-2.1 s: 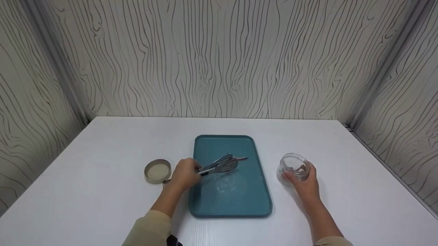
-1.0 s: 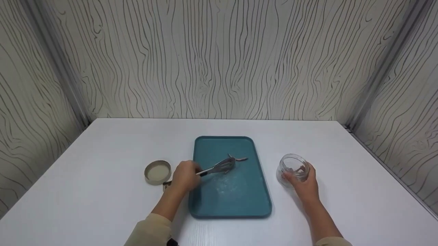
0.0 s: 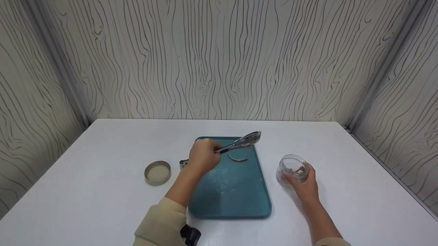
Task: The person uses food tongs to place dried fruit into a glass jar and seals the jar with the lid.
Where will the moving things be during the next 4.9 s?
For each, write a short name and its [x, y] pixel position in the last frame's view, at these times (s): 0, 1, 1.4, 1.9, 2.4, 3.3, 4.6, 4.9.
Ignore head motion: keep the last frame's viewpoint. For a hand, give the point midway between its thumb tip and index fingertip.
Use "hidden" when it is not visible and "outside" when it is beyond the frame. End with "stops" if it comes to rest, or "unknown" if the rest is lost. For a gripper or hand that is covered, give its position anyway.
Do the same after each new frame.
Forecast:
metal food tongs: [223, 149] [261, 152] [271, 160] [272, 166] [269, 168] [266, 160] [221, 153] [215, 156]
short dried fruit strip: [251, 142] [290, 147] [298, 155] [296, 162] hidden hidden hidden hidden
left hand: [224, 157] [261, 161] [271, 169] [271, 175] [270, 177] [265, 169] [222, 163] [217, 166]

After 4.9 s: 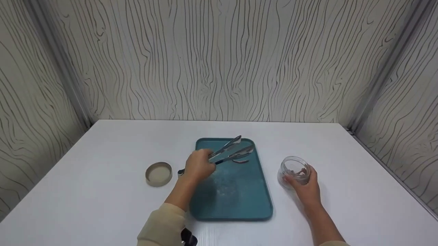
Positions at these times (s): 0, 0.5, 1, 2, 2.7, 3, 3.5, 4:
metal food tongs: [216, 157] [215, 166] [213, 167] [212, 168] [213, 167] [212, 167] [213, 164] [219, 155]
long curved dried fruit strip: [240, 161] [240, 161] [240, 161] [237, 156] [238, 153] [238, 152] [239, 150] [250, 138]
left hand: [218, 167] [217, 173] [214, 175] [214, 178] [216, 176] [215, 176] [215, 174] [221, 164]

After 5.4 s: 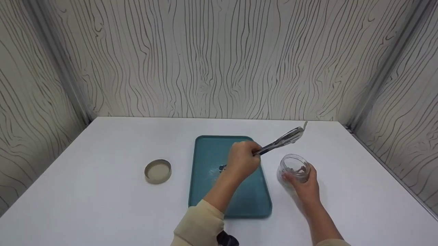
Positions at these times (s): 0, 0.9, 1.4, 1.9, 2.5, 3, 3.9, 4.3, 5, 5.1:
metal food tongs: [264, 150] [266, 168] [266, 169] [263, 169] [259, 164] [244, 155] [201, 144] [173, 145] [137, 157] [134, 159]
long curved dried fruit strip: [303, 130] [303, 153] [300, 157] [298, 168] hidden hidden hidden hidden hidden hidden
left hand: [264, 159] [267, 176] [265, 179] [263, 179] [258, 174] [246, 165] [204, 153] [178, 154] [143, 165] [139, 167]

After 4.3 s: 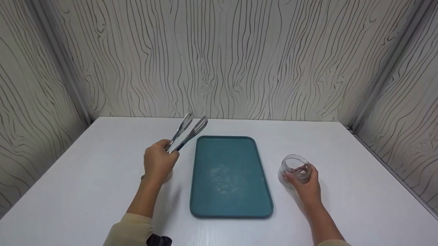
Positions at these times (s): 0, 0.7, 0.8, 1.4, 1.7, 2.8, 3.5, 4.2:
metal food tongs: [174, 146] [139, 157] [135, 159] [123, 170] [122, 172] [123, 176] [123, 174] [122, 179]
left hand: [179, 154] [145, 165] [140, 167] [129, 176] [129, 178] [128, 184] [129, 172] [174, 169]

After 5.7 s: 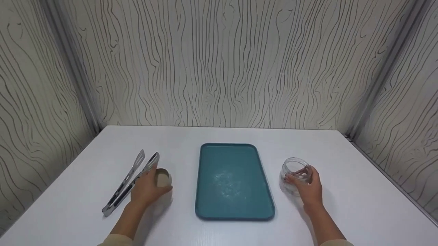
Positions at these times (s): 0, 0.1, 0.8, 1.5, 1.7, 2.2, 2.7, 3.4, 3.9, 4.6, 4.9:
clear glass jar: [296, 172] [294, 172] [272, 165] [253, 171] [250, 172] [249, 177] [247, 180] [247, 179] [245, 184] [248, 182] [245, 185]
round beige jar lid: [162, 178] [162, 178] [171, 166] [203, 149] [222, 146] [248, 158] [248, 163] [248, 164] [246, 166] [247, 166] [245, 169]
left hand: [169, 180] [169, 179] [180, 166] [212, 150] [229, 148] [253, 162] [252, 166] [252, 169] [245, 167] [255, 167] [255, 172]
right hand: [304, 175] [302, 174] [279, 167] [259, 173] [257, 174] [253, 176] [256, 174] [253, 176] [251, 179] [254, 178] [250, 180]

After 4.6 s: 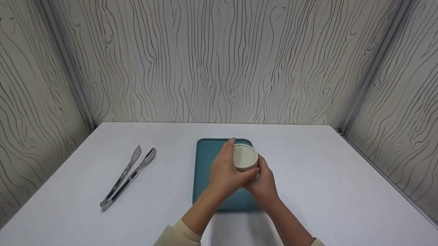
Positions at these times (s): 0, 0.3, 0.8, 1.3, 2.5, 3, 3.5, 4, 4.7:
left hand: [251, 158] [251, 163] [254, 160] [254, 163] [256, 165] [259, 174] [261, 171] [257, 171] [257, 170]

